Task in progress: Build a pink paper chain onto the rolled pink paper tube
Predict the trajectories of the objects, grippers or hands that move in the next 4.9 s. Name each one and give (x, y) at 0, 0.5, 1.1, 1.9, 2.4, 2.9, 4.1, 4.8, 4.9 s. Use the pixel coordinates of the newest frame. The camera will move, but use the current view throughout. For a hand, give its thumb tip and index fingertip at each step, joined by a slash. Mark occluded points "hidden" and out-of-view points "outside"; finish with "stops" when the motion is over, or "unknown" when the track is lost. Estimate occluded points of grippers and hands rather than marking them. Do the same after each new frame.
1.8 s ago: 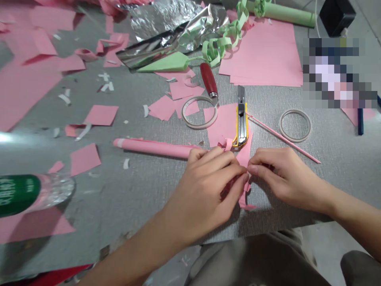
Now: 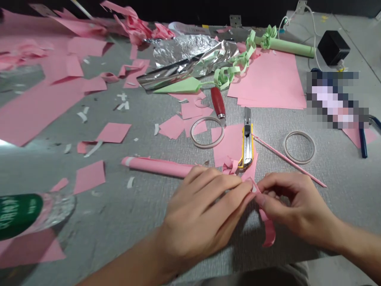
pink paper chain: (265, 218) (263, 219) (259, 218) (260, 218) (257, 218) (270, 190) (254, 194) (256, 205) (257, 203)
left hand: (248, 191)/(257, 188) (244, 189)/(255, 195) (247, 187)/(253, 195) (246, 188)/(253, 194) (242, 187)/(248, 198) (211, 228)/(244, 264) (242, 178)/(253, 173) (240, 222)/(254, 197) (243, 221)/(255, 199)
right hand: (249, 201)/(253, 211) (254, 199)/(256, 215) (255, 197)/(254, 212) (252, 195)/(250, 210) (252, 194)/(247, 207) (266, 169)/(262, 174) (268, 205)/(267, 201) (262, 213)/(255, 208) (260, 213)/(256, 212)

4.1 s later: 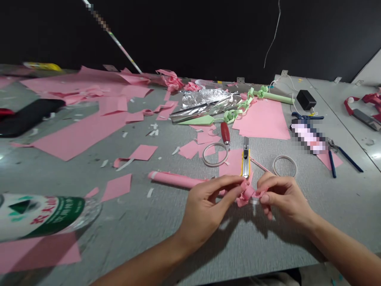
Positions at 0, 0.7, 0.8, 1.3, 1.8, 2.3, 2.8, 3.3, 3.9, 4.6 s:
pink paper chain: (248, 195) (250, 201) (250, 200) (248, 198) (247, 196) (257, 208) (250, 196) (261, 181) (259, 188) (248, 214)
left hand: (241, 185)/(248, 181) (239, 210)/(248, 196) (241, 211)/(249, 198) (240, 219)/(247, 203) (241, 218)/(248, 203) (243, 209)/(256, 208) (243, 198)/(253, 197) (229, 173)/(230, 178) (237, 181)/(236, 185) (249, 214)/(254, 216)
right hand: (257, 199)/(256, 199) (253, 207)/(249, 205) (252, 207)/(249, 208) (247, 207)/(248, 211) (245, 200)/(246, 209) (252, 215)/(261, 218) (247, 203)/(247, 203) (272, 175)/(266, 178) (269, 182)/(264, 186) (252, 224)/(249, 226)

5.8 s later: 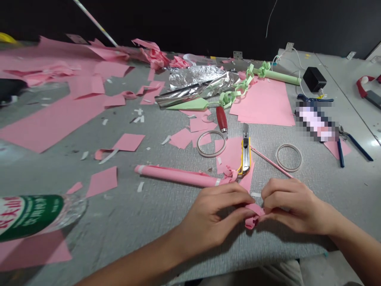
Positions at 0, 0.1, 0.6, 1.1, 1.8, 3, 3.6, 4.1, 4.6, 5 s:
pink paper chain: (253, 216) (253, 215) (253, 214) (256, 210) (253, 209) (251, 205) stops
left hand: (253, 206)/(256, 210) (253, 205)/(256, 208) (251, 202)/(252, 205) (250, 206)/(252, 205) (256, 213)/(254, 211) (252, 208)/(255, 209) stops
right hand: (261, 221)/(266, 224) (262, 218)/(267, 223) (263, 218)/(267, 224) (259, 226)/(254, 203) (256, 221)/(247, 193) (261, 204)/(255, 210) (261, 204)/(257, 214) (261, 204)/(258, 211) (257, 205)/(258, 213) (260, 201)/(257, 211)

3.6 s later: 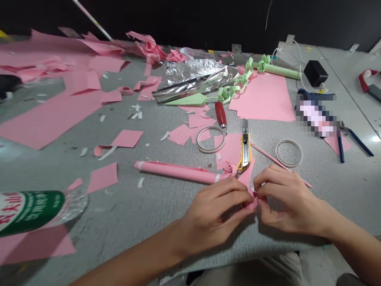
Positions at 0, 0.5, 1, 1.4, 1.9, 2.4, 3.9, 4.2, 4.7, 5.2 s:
pink paper chain: (253, 201) (252, 200) (252, 202) (254, 200) (252, 200) (253, 200) (250, 195) (250, 196) (256, 200) (273, 195)
left hand: (253, 204)/(255, 206) (253, 203)/(255, 203) (253, 202)/(258, 202) (252, 203)/(257, 204) (253, 202)/(258, 202) (252, 201)/(258, 201) (247, 193)/(248, 193) (243, 191)/(246, 190) (249, 194)/(247, 193) (218, 158)/(219, 163)
right hand: (261, 199)/(257, 208) (261, 199)/(257, 205) (257, 200)/(257, 208) (260, 196)/(257, 206) (259, 199)/(258, 208) (260, 195)/(256, 205) (272, 180)/(253, 180) (266, 191)/(249, 192) (264, 208)/(265, 205) (271, 181)/(270, 179)

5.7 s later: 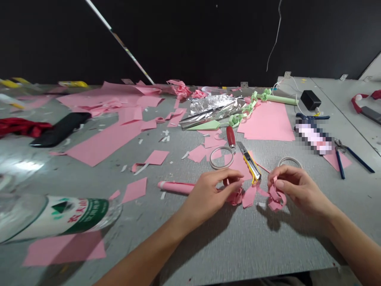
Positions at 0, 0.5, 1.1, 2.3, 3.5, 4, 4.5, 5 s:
pink paper chain: (276, 195) (269, 202) (263, 201) (260, 206) (263, 209) (252, 201) (253, 196) (254, 193)
rolled pink paper tube: (188, 189) (200, 185) (207, 184) (206, 186) (202, 185) (201, 182) (203, 183) (195, 181)
left hand: (242, 179)/(245, 180) (250, 189)/(250, 187) (257, 207)/(255, 188) (248, 205)/(262, 212) (257, 204)/(261, 206) (247, 188)/(249, 189) (256, 204)/(257, 189) (247, 190)/(254, 183)
right hand: (273, 183)/(271, 183) (264, 188)/(262, 187) (264, 193)/(262, 189) (254, 200)/(251, 195) (254, 198)/(262, 208) (253, 208)/(252, 180) (257, 197)/(251, 188) (259, 203)/(254, 181)

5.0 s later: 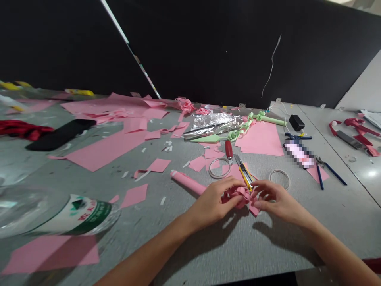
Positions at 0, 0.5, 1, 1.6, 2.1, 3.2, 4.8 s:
pink paper chain: (246, 199) (244, 206) (238, 221) (237, 225) (237, 230) (238, 214) (258, 223)
rolled pink paper tube: (195, 188) (190, 195) (175, 204) (151, 222) (155, 221) (160, 215) (166, 216)
thin pink paper stick: (255, 178) (255, 178) (255, 178) (255, 178) (255, 178) (275, 192) (295, 201)
left hand: (241, 196)/(247, 190) (234, 204)/(240, 202) (217, 240)/(225, 206) (209, 219)/(210, 215) (208, 222)/(211, 220) (218, 221)/(223, 209) (260, 224)/(261, 223)
right hand: (251, 207)/(247, 189) (248, 224)/(248, 223) (256, 222)/(250, 216) (260, 240)/(250, 234) (264, 235)/(253, 228) (278, 201)/(275, 199) (283, 209)/(281, 210)

